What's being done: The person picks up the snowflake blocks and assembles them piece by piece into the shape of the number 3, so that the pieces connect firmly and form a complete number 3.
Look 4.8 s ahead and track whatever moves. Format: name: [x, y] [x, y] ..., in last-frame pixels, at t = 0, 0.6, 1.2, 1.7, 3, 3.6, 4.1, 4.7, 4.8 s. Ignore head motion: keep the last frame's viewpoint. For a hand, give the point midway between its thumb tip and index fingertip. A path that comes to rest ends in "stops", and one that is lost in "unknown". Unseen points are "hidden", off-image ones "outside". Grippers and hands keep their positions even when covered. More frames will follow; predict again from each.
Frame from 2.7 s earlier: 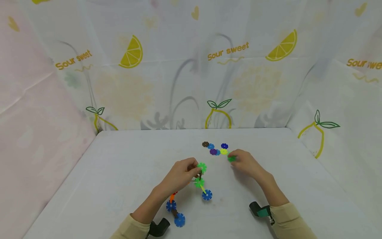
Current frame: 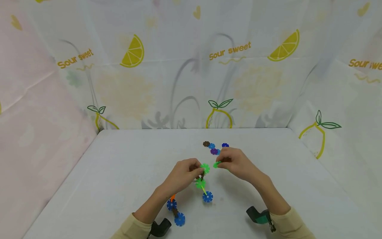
green snowflake block: [217, 165] [212, 167] [210, 167] hidden [206, 164] stops
right hand: [214, 167] [210, 169] [207, 170] [205, 170] [223, 164] [229, 168] [231, 169] [227, 167] [226, 166]

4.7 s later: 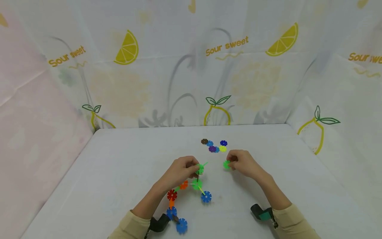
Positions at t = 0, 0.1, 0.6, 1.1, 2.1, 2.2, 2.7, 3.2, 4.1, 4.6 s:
green snowflake block: [227, 165] [226, 164] [223, 160] [219, 157] [212, 160] stops
right hand: [225, 165] [224, 164] [221, 161] [215, 157] [208, 160] stops

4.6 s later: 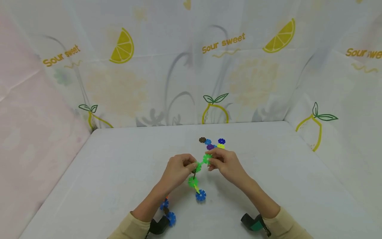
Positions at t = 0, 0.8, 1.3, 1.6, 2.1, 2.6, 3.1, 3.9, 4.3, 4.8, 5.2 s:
multicolored snowflake block chain: [193, 182] [204, 190] [204, 192] [202, 193] [200, 193] stops
green snowflake block: [202, 163] [204, 167] [201, 170] [200, 170] [198, 171] stops
green snowflake block: [207, 159] [207, 161] [203, 163] [202, 163] [201, 163] stops
purple snowflake block: [210, 147] [210, 147] [210, 147] [210, 147] [210, 147] [210, 147] [210, 147] [211, 152] [214, 156] [219, 160] [217, 157]
right hand: [204, 159] [205, 159] [201, 161] [200, 161] [209, 158] [215, 153] [213, 150] [209, 154] [211, 158] [215, 162] [214, 158]

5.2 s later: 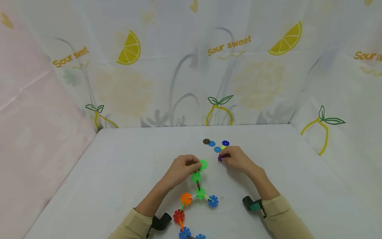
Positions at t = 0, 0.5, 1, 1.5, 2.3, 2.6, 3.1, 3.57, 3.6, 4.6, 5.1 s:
purple snowflake block: [221, 159] [215, 160] [210, 162] [209, 161] [207, 162] stops
right hand: [218, 160] [213, 161] [209, 164] [207, 165] [206, 164] [205, 164] [205, 165] [203, 162] [203, 162] [223, 151] [224, 156]

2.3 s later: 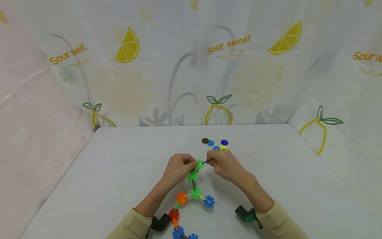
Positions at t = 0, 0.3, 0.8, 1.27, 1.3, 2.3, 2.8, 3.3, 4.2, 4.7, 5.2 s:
yellow snowflake block: [223, 147] [223, 147] [223, 147] [223, 147] [223, 147] [223, 147] [223, 147] [224, 148] [224, 148] [228, 157] [231, 160]
right hand: [205, 164] [204, 164] [204, 164] [202, 162] [202, 162] [222, 150] [223, 155] [223, 157] [224, 159] [225, 158] [229, 162]

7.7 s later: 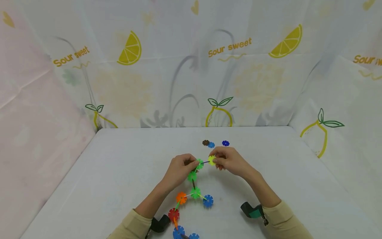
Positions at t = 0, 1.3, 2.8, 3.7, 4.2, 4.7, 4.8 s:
multicolored snowflake block chain: [196, 193] [195, 191] [206, 199] stops
green snowflake block: [196, 170] [194, 169] [195, 181] [190, 181] [192, 181] stops
green snowflake block: [199, 164] [197, 163] [194, 173] [190, 173] [192, 173] stops
purple snowflake block: [206, 162] [203, 160] [197, 167] [194, 166] [196, 167] stops
yellow snowflake block: [212, 160] [209, 158] [202, 161] [198, 161] [200, 161] stops
right hand: [208, 161] [205, 158] [204, 157] [217, 153] [214, 150] [213, 154] [213, 154]

